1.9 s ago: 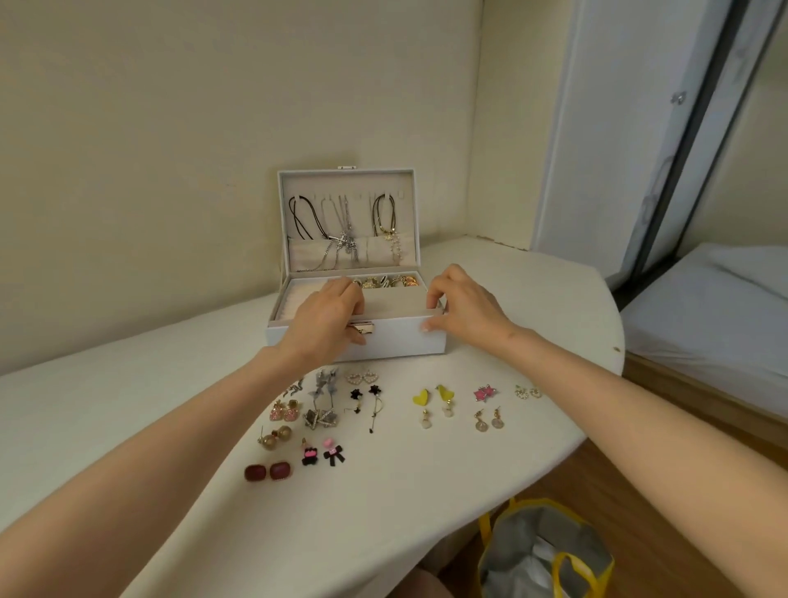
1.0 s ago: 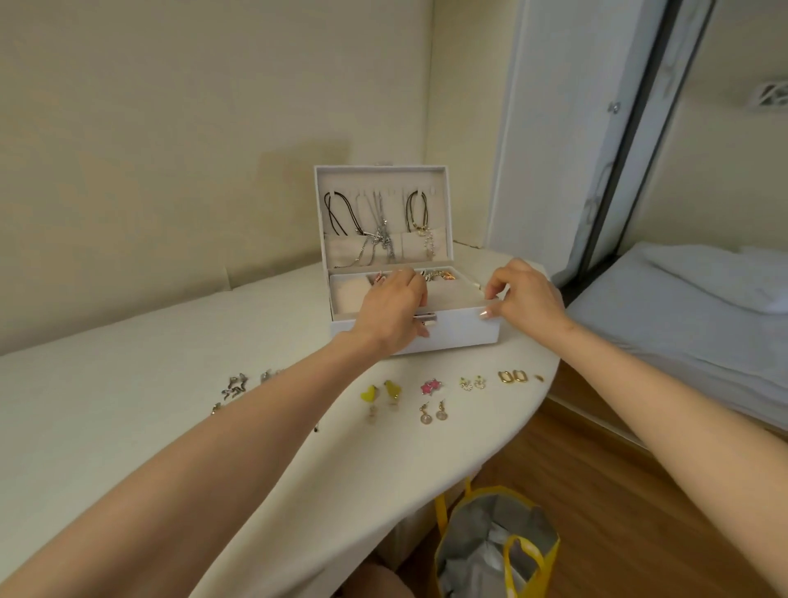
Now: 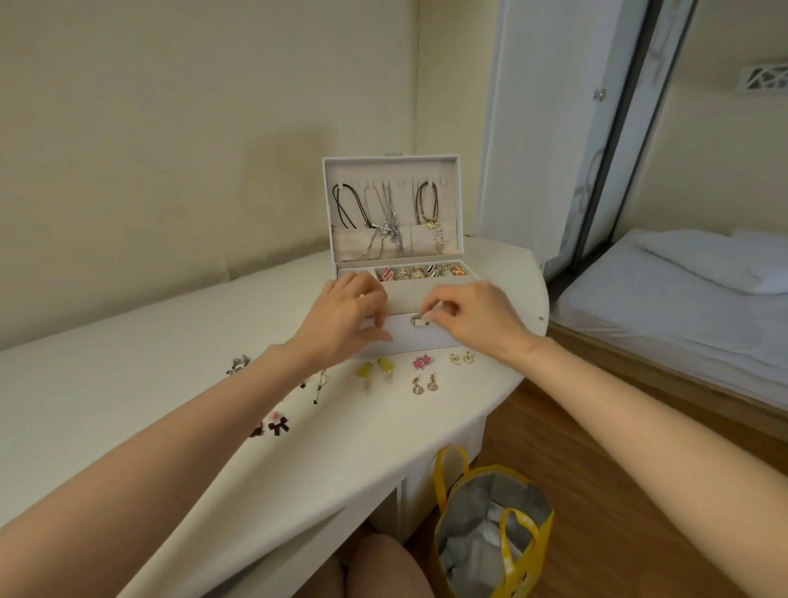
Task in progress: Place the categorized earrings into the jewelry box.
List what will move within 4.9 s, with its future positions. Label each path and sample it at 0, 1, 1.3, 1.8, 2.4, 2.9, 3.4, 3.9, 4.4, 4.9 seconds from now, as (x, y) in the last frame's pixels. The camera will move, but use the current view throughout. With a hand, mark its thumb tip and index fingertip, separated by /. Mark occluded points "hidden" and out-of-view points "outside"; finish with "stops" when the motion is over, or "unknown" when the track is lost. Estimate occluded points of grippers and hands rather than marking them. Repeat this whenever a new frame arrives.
yellow heart earring: (364, 370) (346, 309) (345, 275) (345, 253) hidden hidden hidden hidden hidden (349, 268)
yellow heart earring: (385, 365) (375, 304) (374, 263) (363, 262) (363, 262) (362, 262) hidden hidden hidden (365, 269)
left hand: (390, 336)/(378, 321) (359, 300)/(346, 295) (353, 270)/(344, 265) (358, 262)/(355, 253) (343, 242)/(346, 251) (350, 254)/(347, 253) (339, 272)/(339, 273) (353, 269)/(346, 267) (348, 266)/(358, 268) (363, 294)/(355, 285)
right hand: (428, 310)/(422, 312) (372, 310)/(377, 301) (377, 270)/(382, 265) (367, 262)/(362, 257) (365, 257)/(366, 257) (374, 262)/(369, 261) (373, 268)/(366, 268) (364, 270)/(364, 270) (373, 269)/(361, 271) (388, 283)/(374, 270)

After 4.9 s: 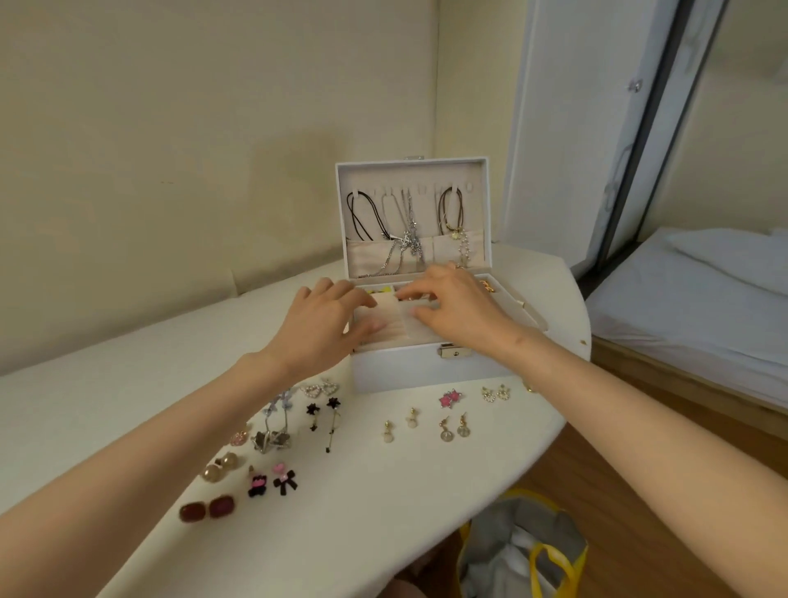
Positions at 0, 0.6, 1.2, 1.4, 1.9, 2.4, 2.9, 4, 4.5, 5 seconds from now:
pale drop earring: (388, 432) (388, 432) (384, 418) (376, 385) (368, 309) (370, 300) hidden hidden hidden hidden
pale drop earring: (412, 417) (412, 417) (407, 408) (403, 380) (390, 305) (385, 297) (383, 292) (379, 294) (380, 292) hidden
left hand: (382, 321)/(372, 306) (407, 417)/(383, 394) (385, 400)/(391, 402) (378, 371)/(380, 370) (361, 298)/(370, 297) (368, 287)/(374, 285) (364, 279)/(371, 276) (367, 288)/(378, 287) (359, 283)/(374, 282) (376, 293)/(378, 281)
right hand: (410, 305)/(394, 290) (418, 398)/(397, 403) (407, 397)/(399, 396) (402, 373)/(397, 370) (388, 306)/(384, 295) (385, 296)/(382, 290) (386, 290)/(376, 288) (398, 286)/(373, 289) (405, 284)/(375, 283) (420, 288)/(387, 284)

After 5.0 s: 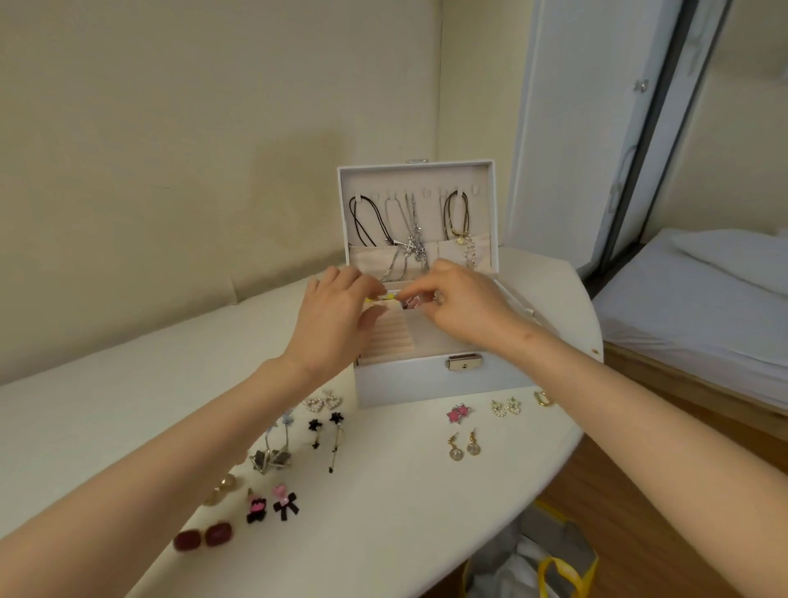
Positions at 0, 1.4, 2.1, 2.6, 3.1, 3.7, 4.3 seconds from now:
pink flower earring: (454, 415) (366, 308) (370, 315) hidden hidden hidden hidden
pink flower earring: (463, 411) (429, 380) (414, 338) (398, 310) (386, 316) stops
left hand: (381, 303)/(382, 289) (371, 305)/(363, 301) (374, 311)/(374, 309) (376, 312)/(372, 304) stops
right hand: (426, 297)/(392, 292) (428, 384)/(423, 380) (418, 339)/(418, 336) (401, 309)/(396, 306) (383, 311)/(377, 305) (398, 305)/(381, 307) (410, 305)/(377, 302)

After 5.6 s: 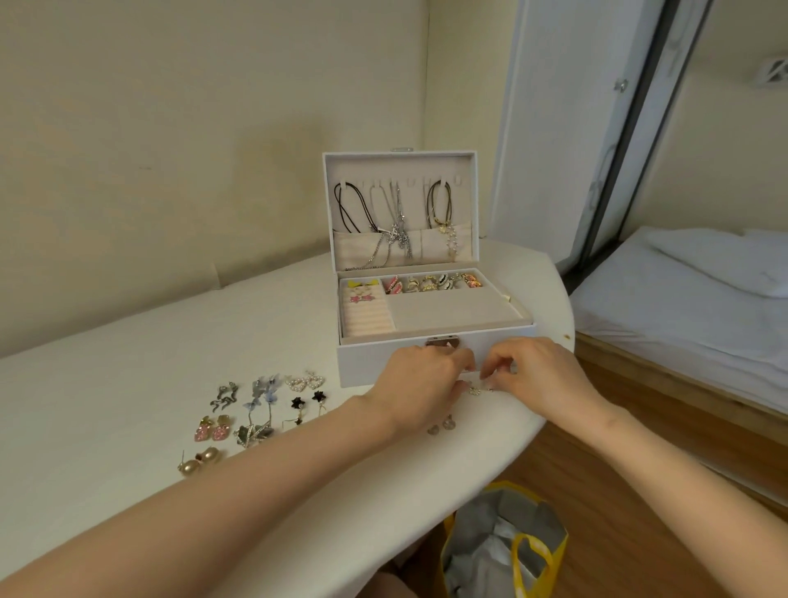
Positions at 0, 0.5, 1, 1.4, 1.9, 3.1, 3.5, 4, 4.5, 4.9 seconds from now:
gold filigree earring: hidden hidden (447, 344) (372, 318) (361, 309) (363, 305) (363, 306) (362, 305) hidden hidden
gold filigree earring: (474, 390) (493, 385) (459, 341) (391, 311) (381, 309) (375, 303) stops
left hand: (468, 368)/(472, 347) (474, 370)/(490, 352) (424, 353)/(443, 353) (373, 307)/(377, 306) (355, 305)/(363, 297) (364, 293)/(364, 287) (348, 297)/(365, 300) (335, 307)/(364, 302) (362, 297)/(368, 292) (367, 299)/(366, 291)
right hand: (484, 377)/(478, 376) (492, 372)/(490, 372) (457, 338)/(458, 338) (388, 302)/(384, 298) (374, 303)/(373, 299) (374, 298)/(374, 296) (390, 301)/(374, 300) (394, 294)/(368, 294) (395, 294)/(371, 294) (387, 293)/(369, 293)

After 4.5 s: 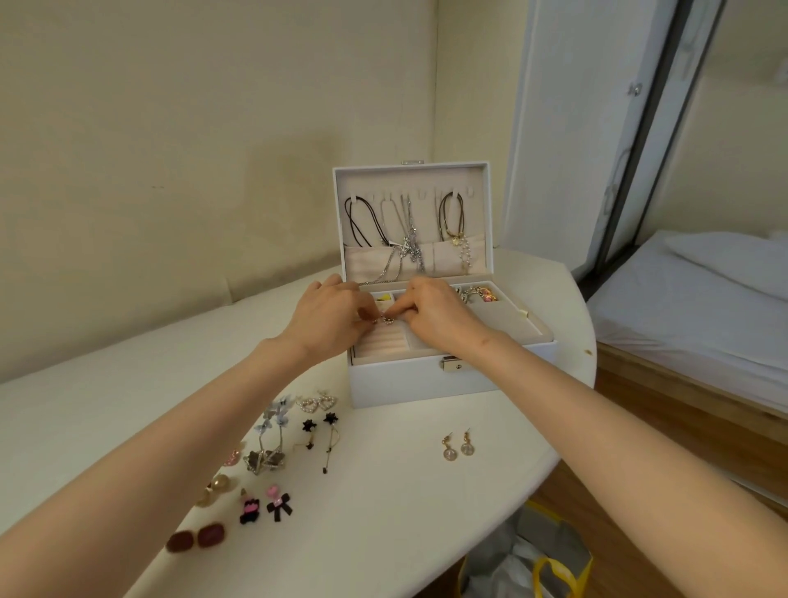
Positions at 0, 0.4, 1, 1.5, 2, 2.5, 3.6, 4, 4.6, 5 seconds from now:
left hand: (374, 314)/(380, 308) (379, 316)/(378, 307) (378, 312)/(376, 306) (376, 304)/(371, 299) (372, 309)/(371, 305) (377, 309)/(376, 304) (361, 309)/(382, 314) (357, 307)/(375, 303) (475, 363)/(474, 356) (535, 383)/(521, 362)
right hand: (408, 310)/(383, 310) (400, 309)/(381, 309) (399, 310)/(381, 310) (400, 310)/(381, 310) (397, 309)/(380, 310) (397, 312)/(378, 312) (404, 311)/(382, 312) (408, 305)/(390, 300) (525, 350)/(520, 348) (545, 398)/(541, 384)

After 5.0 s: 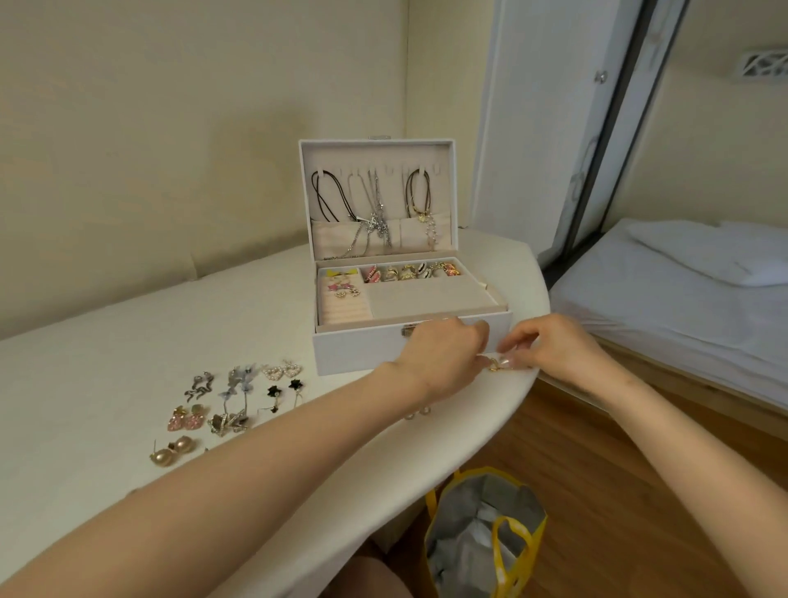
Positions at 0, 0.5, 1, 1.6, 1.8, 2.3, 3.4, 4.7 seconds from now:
gold square hoop earring: (492, 365) (456, 345) (413, 321) (332, 301) hidden hidden (335, 303) hidden
gold square hoop earring: (505, 364) (503, 362) (429, 315) (352, 296) (353, 297) (353, 299) (353, 301) hidden
gold round drop earring: (410, 415) (410, 415) (410, 415) (410, 415) (410, 415) (410, 415) (402, 406) (334, 313)
gold round drop earring: (426, 411) (426, 411) (426, 411) (426, 411) (426, 411) (426, 411) (423, 404) (365, 309)
left hand: (490, 349)/(478, 330) (489, 349)/(480, 328) (414, 316)/(405, 312) (332, 288)/(331, 289) (336, 292)/(334, 290) (331, 284)/(334, 276) (411, 389)/(402, 383) (338, 303)/(339, 303)
right hand: (499, 364)/(496, 351) (495, 374)/(500, 358) (432, 325)/(429, 313) (352, 300)/(351, 291) (351, 304)/(348, 298) (369, 295)/(351, 285) (408, 390)/(432, 389) (354, 303)/(350, 297)

